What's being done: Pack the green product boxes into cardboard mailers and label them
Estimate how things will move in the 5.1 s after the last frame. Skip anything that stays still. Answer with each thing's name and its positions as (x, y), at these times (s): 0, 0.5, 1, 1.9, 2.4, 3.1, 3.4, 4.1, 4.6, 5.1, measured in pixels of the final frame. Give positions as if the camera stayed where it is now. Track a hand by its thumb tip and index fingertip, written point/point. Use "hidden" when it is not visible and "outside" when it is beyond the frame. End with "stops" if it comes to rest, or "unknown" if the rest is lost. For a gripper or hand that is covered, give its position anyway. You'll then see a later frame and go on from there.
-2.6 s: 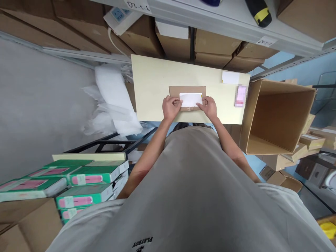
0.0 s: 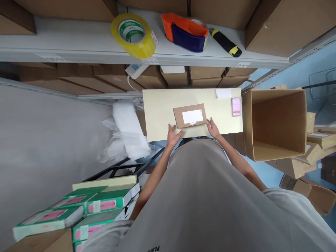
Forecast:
small taped cardboard mailer: (190, 116) (193, 124) (201, 121) (270, 118) (241, 117) (244, 110) hidden hidden hidden hidden
white shipping label: (192, 116) hidden hidden (272, 115) hidden hidden hidden hidden hidden hidden
left hand: (183, 129)/(171, 120) (179, 126)/(176, 121) (188, 125)/(186, 120) (267, 119)/(266, 112) (240, 115)/(239, 110) (255, 118)/(253, 116) (249, 118)/(249, 117) (121, 219)/(129, 208) outside (112, 230)/(112, 227)
right hand: (205, 120)/(208, 116) (205, 122)/(206, 119) (214, 124)/(217, 120) (272, 126)/(272, 127) (241, 122)/(239, 121) (247, 116)/(245, 117) (258, 106)/(253, 107) (128, 190)/(135, 176) outside/(60, 241) (100, 231)/(86, 219)

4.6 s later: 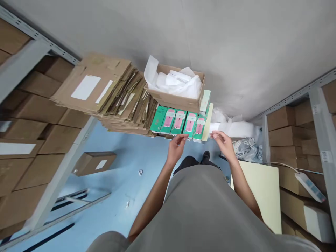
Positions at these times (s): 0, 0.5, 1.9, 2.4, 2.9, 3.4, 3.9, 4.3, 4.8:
green product box: (190, 125) (190, 125) (250, 182) (284, 230) (288, 211) (297, 213) (297, 211) (297, 218) (299, 219)
left hand: (187, 138)/(188, 137) (184, 136)/(184, 134) (238, 192)/(243, 175) (264, 220)/(280, 216) (311, 205)/(316, 204) (305, 204)/(296, 207) (300, 218)/(294, 201) (298, 221)/(292, 203) (294, 222)/(283, 212)
right hand: (212, 135)/(211, 133) (187, 129)/(196, 121) (254, 198)/(273, 196) outside (281, 228)/(280, 222) (293, 226)/(283, 210) (305, 230)/(300, 219) (290, 219)/(295, 221) (307, 239)/(298, 222)

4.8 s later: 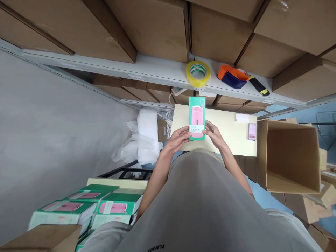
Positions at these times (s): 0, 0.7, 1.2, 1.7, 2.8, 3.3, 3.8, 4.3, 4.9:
green product box: (197, 118) (198, 122) (198, 122) (200, 128) (196, 123) (201, 124) (192, 133) (204, 125) (197, 131)
left hand: (193, 133)/(194, 128) (191, 134)/(187, 131) (198, 138)/(190, 127) (196, 143)/(194, 134) (196, 136)/(189, 129) (190, 132)/(189, 133) (188, 122)/(194, 125) (191, 137)/(190, 130) (198, 121)/(194, 115)
right hand: (201, 129)/(199, 119) (202, 125)/(205, 116) (200, 125)/(214, 111) (203, 128)/(209, 114) (199, 124)/(211, 108) (203, 118)/(211, 104) (192, 147)/(193, 137) (208, 127)/(215, 119) (200, 130)/(194, 139)

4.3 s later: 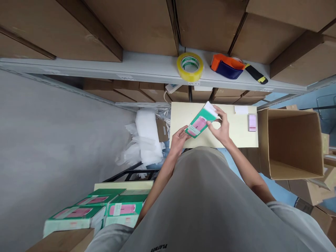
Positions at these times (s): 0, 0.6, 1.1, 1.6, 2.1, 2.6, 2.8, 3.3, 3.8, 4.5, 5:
green product box: (202, 120) (196, 127) (204, 124) (203, 118) (202, 117) (191, 138) (196, 129) (180, 122) (178, 116) stops
left hand: (190, 133)/(189, 127) (195, 117)/(191, 111) (195, 130)/(192, 127) (201, 135)/(197, 126) (205, 136)/(193, 126) (183, 121)/(191, 125) (181, 128)/(186, 128) (169, 131)/(171, 132) (169, 125)/(170, 126) (137, 173)/(144, 171) outside
right hand: (206, 122)/(213, 113) (199, 126)/(193, 136) (211, 113)/(207, 117) (213, 107)/(209, 103) (204, 110)/(209, 100) (189, 156)/(190, 148) (192, 139)/(196, 130) (180, 114)/(182, 111) (175, 109)/(177, 105) (156, 147)/(155, 143) (136, 237)/(138, 229)

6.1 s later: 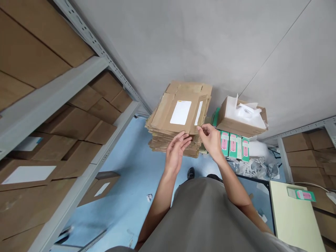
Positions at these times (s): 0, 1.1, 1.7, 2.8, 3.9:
foldable cardboard mailer with white stickers: (183, 109) outside outside outside outside
left hand: (183, 137)/(183, 133) (297, 185)/(285, 176) (333, 213)/(320, 203) (306, 213)/(306, 211) (301, 209)/(303, 209)
right hand: (197, 126)/(200, 132) outside outside outside outside

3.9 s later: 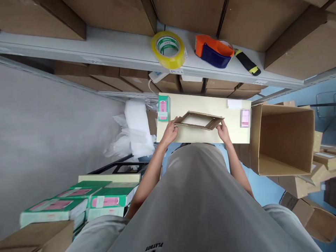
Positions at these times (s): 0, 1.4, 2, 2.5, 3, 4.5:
right hand: (215, 124)/(217, 116) (214, 121)/(215, 122) (214, 121)/(215, 124) (213, 125)/(213, 121) (210, 106)/(211, 107) unknown

